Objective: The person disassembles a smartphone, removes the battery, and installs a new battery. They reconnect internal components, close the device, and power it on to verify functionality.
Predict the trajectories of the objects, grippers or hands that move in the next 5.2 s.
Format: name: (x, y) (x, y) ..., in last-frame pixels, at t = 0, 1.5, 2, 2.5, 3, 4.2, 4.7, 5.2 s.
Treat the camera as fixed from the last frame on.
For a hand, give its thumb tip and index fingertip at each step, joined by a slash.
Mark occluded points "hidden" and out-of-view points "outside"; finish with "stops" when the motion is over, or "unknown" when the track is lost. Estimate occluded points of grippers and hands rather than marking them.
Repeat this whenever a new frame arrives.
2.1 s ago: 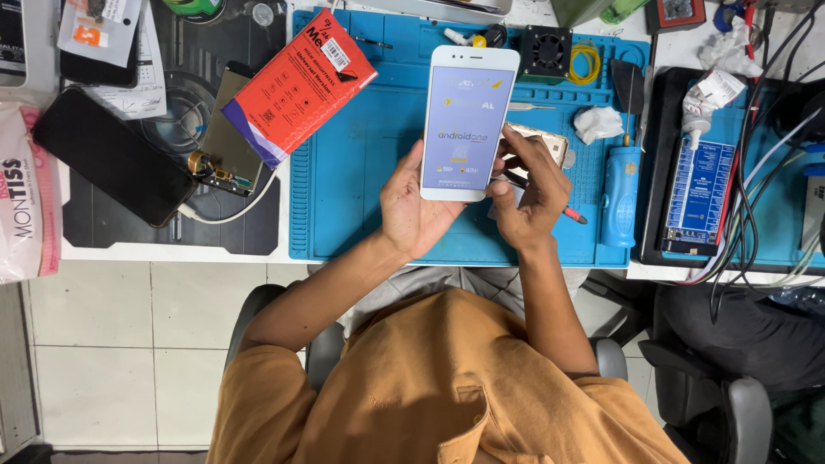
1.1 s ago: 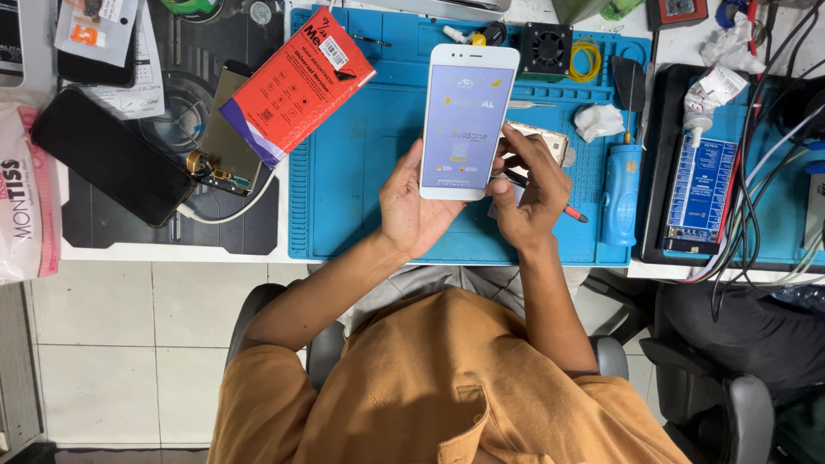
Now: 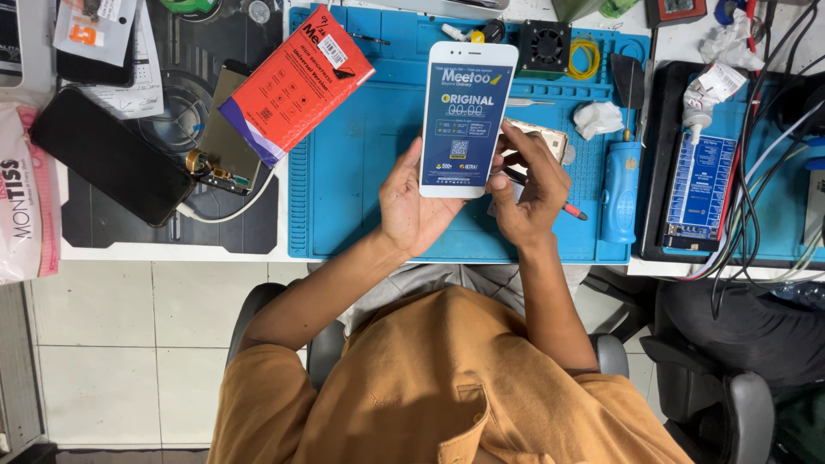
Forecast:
white smartphone: (465, 120) (471, 122) (470, 123) (470, 122) (470, 122) (476, 121) (474, 119) (483, 132)
left hand: (416, 138)/(471, 124) (421, 139)/(471, 127) (421, 139)/(473, 124) (418, 141)/(463, 126) (414, 140)/(460, 121) (423, 142)/(479, 135) (420, 144)/(476, 134) (426, 153)/(491, 147)
right hand: (491, 172)/(505, 121) (472, 208)/(465, 167) (492, 189)/(498, 129) (487, 196)/(484, 143) (483, 197)/(479, 149) (496, 176)/(511, 110) (472, 221)/(471, 172) (499, 199)/(499, 132)

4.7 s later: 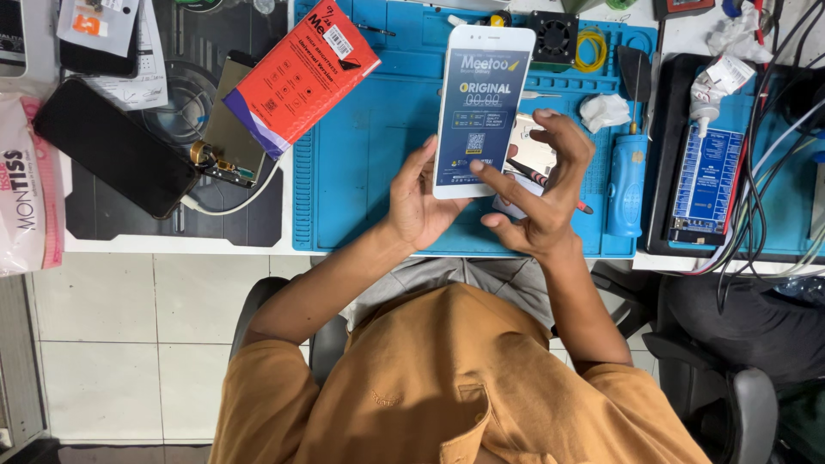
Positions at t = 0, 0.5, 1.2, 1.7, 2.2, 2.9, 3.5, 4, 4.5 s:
left hand: (426, 137)/(483, 127) (433, 146)/(498, 140) (429, 146)/(496, 133) (429, 149)/(492, 133) (428, 145)/(497, 129) stops
right hand: (479, 215)/(478, 165) (507, 192)/(508, 124) (507, 204)/(499, 135) (511, 208)/(510, 143) (585, 169)/(581, 100) (589, 139)/(581, 84) (581, 140)/(568, 88) stops

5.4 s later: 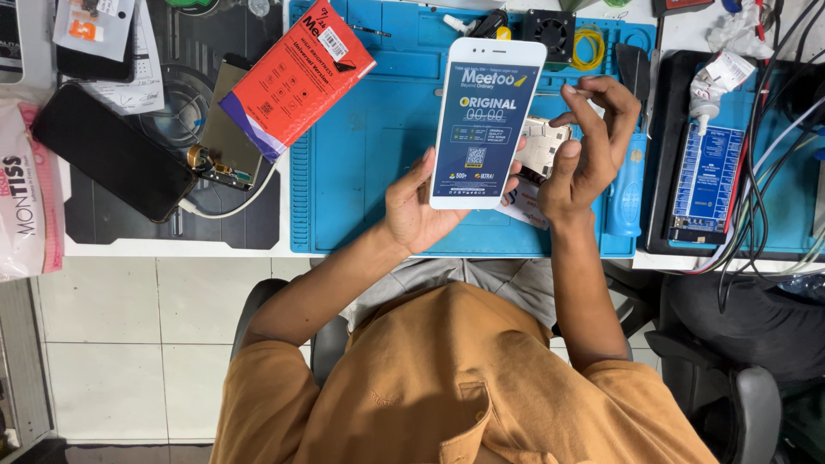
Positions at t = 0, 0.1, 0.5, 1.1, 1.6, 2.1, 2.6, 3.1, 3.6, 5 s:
white smartphone: (485, 124) (485, 123) (484, 124) (484, 124) (485, 122) (486, 126) (487, 128) (487, 129) (489, 130) (494, 152)
left hand: (426, 145)/(499, 131) (427, 145)/(497, 129) (427, 145)/(498, 130) (427, 147)/(496, 131) (427, 147)/(488, 136) (425, 147)/(493, 132) (425, 151)/(491, 143) (423, 152)/(491, 146) (426, 150)/(499, 134) (426, 143)/(506, 164)
right hand: (574, 141)/(561, 89) (573, 141)/(560, 90) (572, 142)/(560, 90) (564, 168)/(556, 109) (477, 248)/(474, 177) (514, 218)/(511, 145) (526, 186)/(519, 106) (512, 209)/(513, 137) (550, 184)/(552, 113) (511, 186)/(551, 80)

